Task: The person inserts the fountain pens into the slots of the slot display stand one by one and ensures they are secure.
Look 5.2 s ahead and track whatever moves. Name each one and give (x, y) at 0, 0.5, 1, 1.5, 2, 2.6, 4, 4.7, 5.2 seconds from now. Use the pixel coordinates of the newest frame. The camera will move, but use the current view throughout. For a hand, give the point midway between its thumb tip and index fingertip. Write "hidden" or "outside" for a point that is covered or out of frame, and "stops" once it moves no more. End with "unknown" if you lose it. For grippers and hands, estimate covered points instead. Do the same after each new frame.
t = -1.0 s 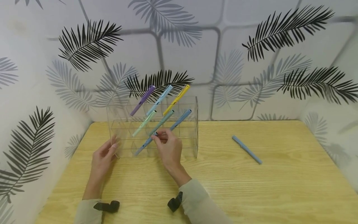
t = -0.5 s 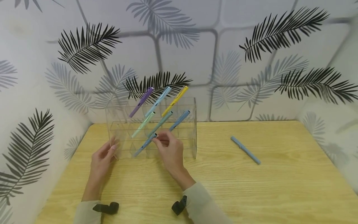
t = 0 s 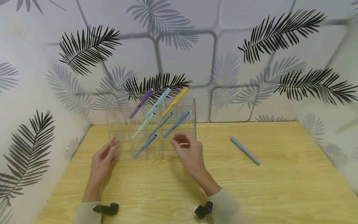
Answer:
blue fountain pen: (245, 151) (245, 151) (245, 151) (245, 151) (245, 150) (245, 146) (220, 147) (194, 144) (174, 138)
right hand: (174, 136) (195, 138) (218, 135) (232, 135) (235, 141) (239, 137) (221, 131) (202, 129) (184, 125)

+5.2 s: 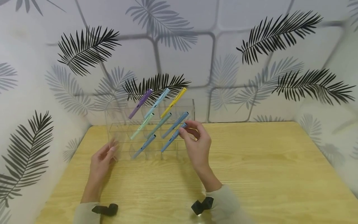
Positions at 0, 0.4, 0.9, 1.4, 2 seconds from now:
blue fountain pen: (173, 138) (166, 137) (159, 143) stops
right hand: (183, 125) (175, 126) (169, 133) (170, 135) (171, 135)

